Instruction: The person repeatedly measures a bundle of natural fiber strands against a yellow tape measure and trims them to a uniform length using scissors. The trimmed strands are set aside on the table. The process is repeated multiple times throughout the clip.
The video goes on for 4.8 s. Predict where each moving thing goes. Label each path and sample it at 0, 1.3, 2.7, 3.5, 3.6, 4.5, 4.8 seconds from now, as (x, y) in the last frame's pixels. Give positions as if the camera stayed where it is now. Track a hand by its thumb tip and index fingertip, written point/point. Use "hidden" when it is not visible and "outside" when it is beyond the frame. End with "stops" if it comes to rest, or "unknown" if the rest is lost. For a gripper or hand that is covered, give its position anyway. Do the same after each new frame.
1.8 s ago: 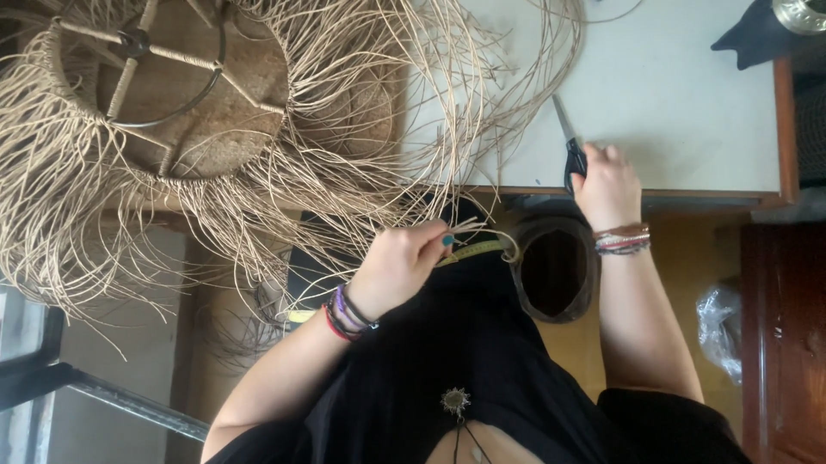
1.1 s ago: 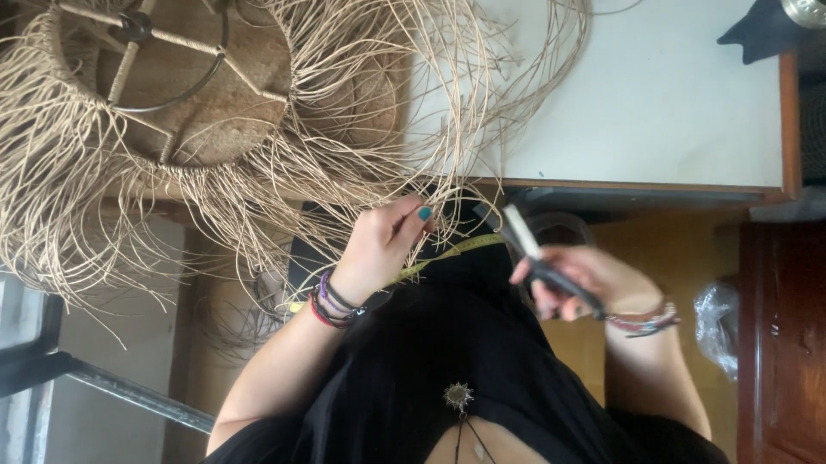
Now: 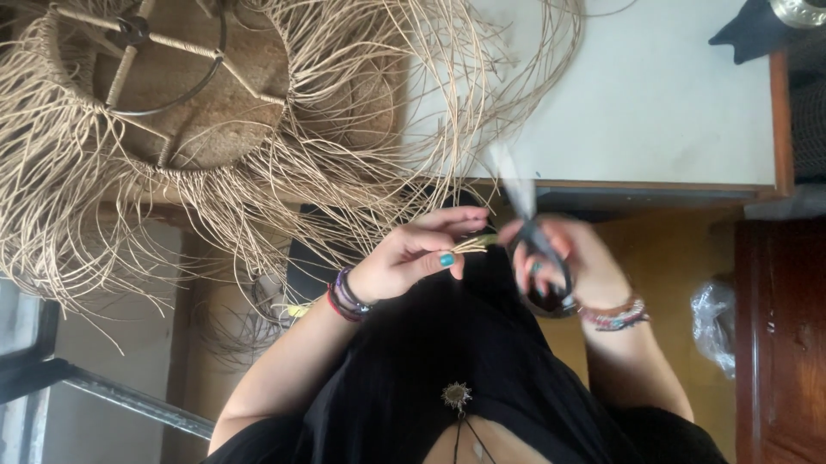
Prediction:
black-handled scissors: (530, 229) (581, 132) stops
small bundle of tan fiber strands: (432, 255) (423, 212) (411, 278) (393, 245) (403, 266) (419, 220) (414, 250)
left hand: (455, 259)/(461, 279) (416, 199)/(441, 193) (232, 249)/(141, 188) (260, 246)/(270, 242) (328, 242)/(340, 230) (272, 235)/(263, 229) (392, 232)/(399, 192)
right hand: (521, 267)/(506, 238) (432, 227)/(429, 229) (494, 263)/(487, 265) (540, 239)/(515, 231) (507, 250)/(478, 240) (576, 228)/(565, 230) (486, 242)/(469, 234)

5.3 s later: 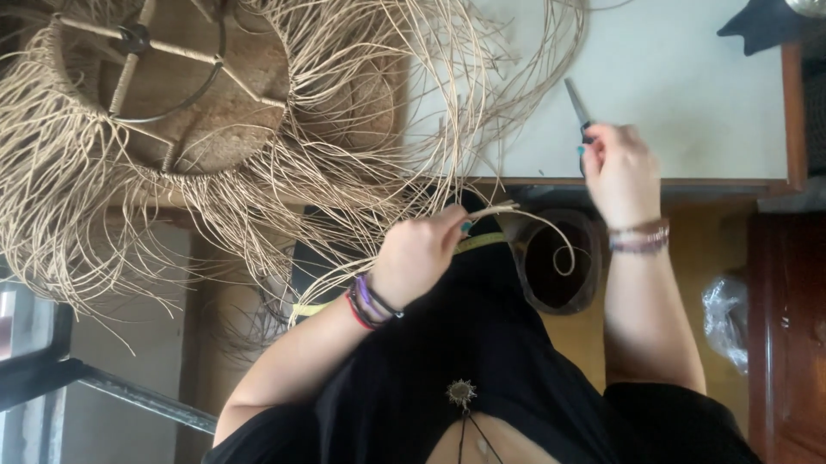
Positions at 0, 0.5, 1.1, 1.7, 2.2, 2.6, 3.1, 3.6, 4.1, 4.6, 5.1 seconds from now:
black-handled scissors: (587, 129) (600, 159) (506, 225) (497, 228) (491, 255) (572, 150) (579, 131) stops
small bundle of tan fiber strands: (445, 228) (421, 222) (434, 228) (444, 243) (455, 280) (456, 267) (429, 240) (437, 201) (417, 215) (383, 255) (365, 274)
left hand: (463, 231)/(464, 226) (436, 216)/(437, 233) (437, 228)/(442, 252) (443, 240)/(438, 274) (451, 283)/(454, 312) (450, 273)/(452, 301) (421, 253)/(432, 288) (430, 204)/(454, 199) (394, 185)/(421, 206) (194, 190)/(203, 188) (428, 258)/(435, 256)
right hand: (586, 146)/(588, 132) (605, 195)/(618, 169) (499, 276)/(496, 241) (496, 286)/(485, 247) (515, 290)/(490, 294) (564, 198)/(581, 156) (503, 207)/(477, 232) (445, 218)/(434, 213) (439, 235)/(435, 253) (537, 253)/(541, 272) (486, 256)/(488, 262)

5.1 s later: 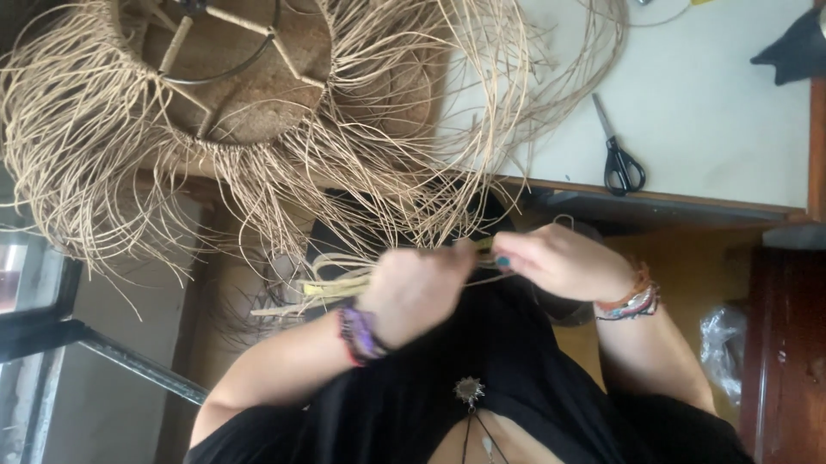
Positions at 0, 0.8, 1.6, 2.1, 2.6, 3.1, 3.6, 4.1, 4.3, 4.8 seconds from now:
black-handled scissors: (613, 146) (613, 146) (613, 146) (613, 146) (613, 146) (613, 180) (537, 241) (516, 257) (558, 239) (631, 147)
small bundle of tan fiber strands: (387, 268) (380, 275) (438, 230) (450, 253) (468, 244) (462, 216) (467, 220) (480, 263) (480, 242) (488, 260)
left hand: (453, 258)/(460, 257) (497, 289)/(497, 212) (311, 229)/(316, 236) (485, 261)/(482, 257) (488, 250)/(494, 241) (466, 214)/(476, 242) (475, 226)/(475, 227) (492, 269)/(500, 288) (483, 252)/(493, 266) (492, 270)/(500, 285)
right hand: (509, 262)/(510, 269) (504, 256)/(483, 247) (580, 235)/(573, 247) (550, 256)/(520, 234) (569, 200)/(554, 203) (613, 212)/(627, 182) (533, 303)/(519, 261) (517, 305)/(509, 294) (541, 283)/(529, 258) (586, 192)/(595, 161)

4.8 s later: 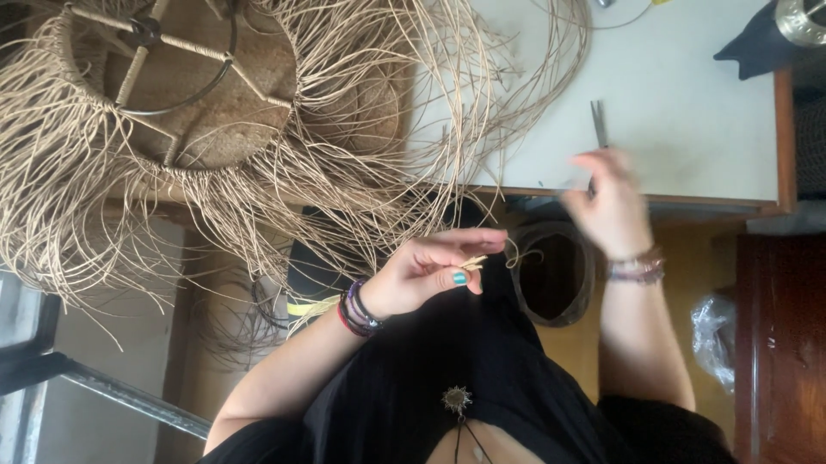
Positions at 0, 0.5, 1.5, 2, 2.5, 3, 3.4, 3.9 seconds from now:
black-handled scissors: (603, 146) (571, 176) stops
small bundle of tan fiber strands: (467, 266) (493, 240) (503, 184) (489, 233) (498, 116) (423, 81) stops
yellow tape measure: (310, 308) (310, 308) (310, 308) (310, 308) (310, 308) (310, 308) (401, 284) (357, 291)
left hand: (468, 277)/(478, 290) (483, 233)/(500, 190) (500, 224)/(525, 187) (462, 266)/(481, 283) outside/(504, 26) (441, 165)/(422, 106) (375, 306)/(390, 300) (344, 300)/(341, 292)
right hand: (565, 191)/(571, 160) (458, 265)/(453, 284) (508, 241)/(526, 250) (649, 192)/(649, 210) (583, 168)/(585, 179) (537, 206)/(534, 156) (481, 254)/(474, 263) (431, 271)/(421, 274)

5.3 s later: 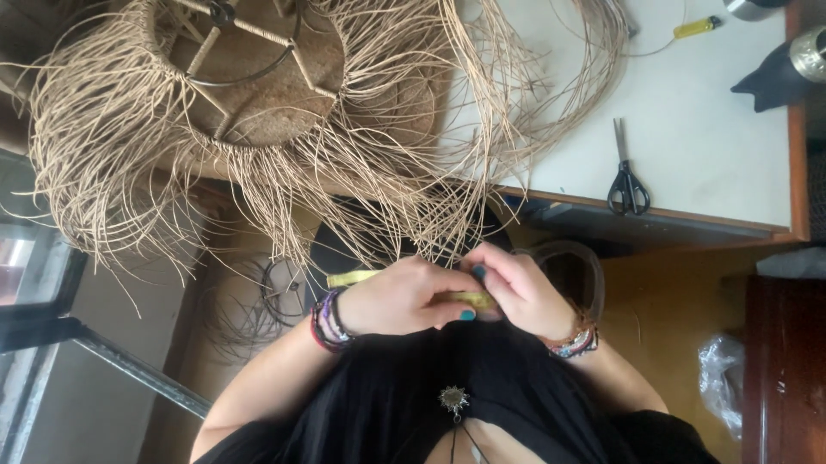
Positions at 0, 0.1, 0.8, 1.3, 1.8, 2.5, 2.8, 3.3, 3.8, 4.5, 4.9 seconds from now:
yellow tape measure: (458, 298) (458, 299) (474, 296) (436, 242) (440, 242) (422, 229) (404, 233) (439, 284) (426, 262) (332, 297) (339, 294)
left hand: (472, 310)/(489, 302) (456, 315)/(471, 312) (476, 306)/(486, 298) (414, 230)/(412, 232) (439, 237)/(440, 233) (353, 193)/(360, 198) (293, 188)/(302, 194) (436, 284)/(437, 255) (351, 265)/(353, 267) (453, 282)/(447, 278) (449, 279)/(448, 280)
right hand: (481, 268)/(464, 271) (486, 265)/(470, 261) (486, 268)/(462, 268) (494, 240)/(484, 251) (467, 255)/(459, 259) (497, 262)/(484, 258) (510, 267)/(500, 273) (466, 284)/(460, 287) (506, 266)/(492, 266) (466, 278)/(457, 281) (466, 277)/(459, 280)

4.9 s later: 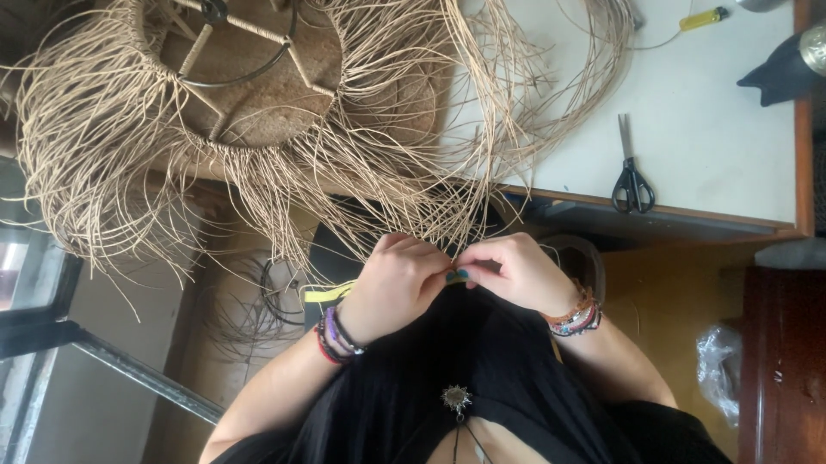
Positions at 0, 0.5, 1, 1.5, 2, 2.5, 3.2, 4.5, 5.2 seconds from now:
yellow tape measure: (336, 291) (420, 246) (368, 283) (482, 254) (519, 265) (555, 262) (549, 273) (545, 262) (542, 263)
left hand: (448, 274)/(446, 274) (295, 241)/(301, 246) (494, 260)/(492, 254) (391, 251)/(394, 259) (525, 269)/(520, 248) (485, 253)/(485, 261) (450, 251)/(444, 267) (438, 247)/(437, 256) (447, 254)/(441, 262)
right hand: (464, 271)/(458, 274) (547, 252)/(534, 250) (512, 260)/(505, 265) (581, 257)/(569, 257) (554, 261)/(547, 266) (624, 267)/(610, 265) (649, 281)/(631, 279) (652, 271)/(644, 265) (644, 265)/(646, 269)

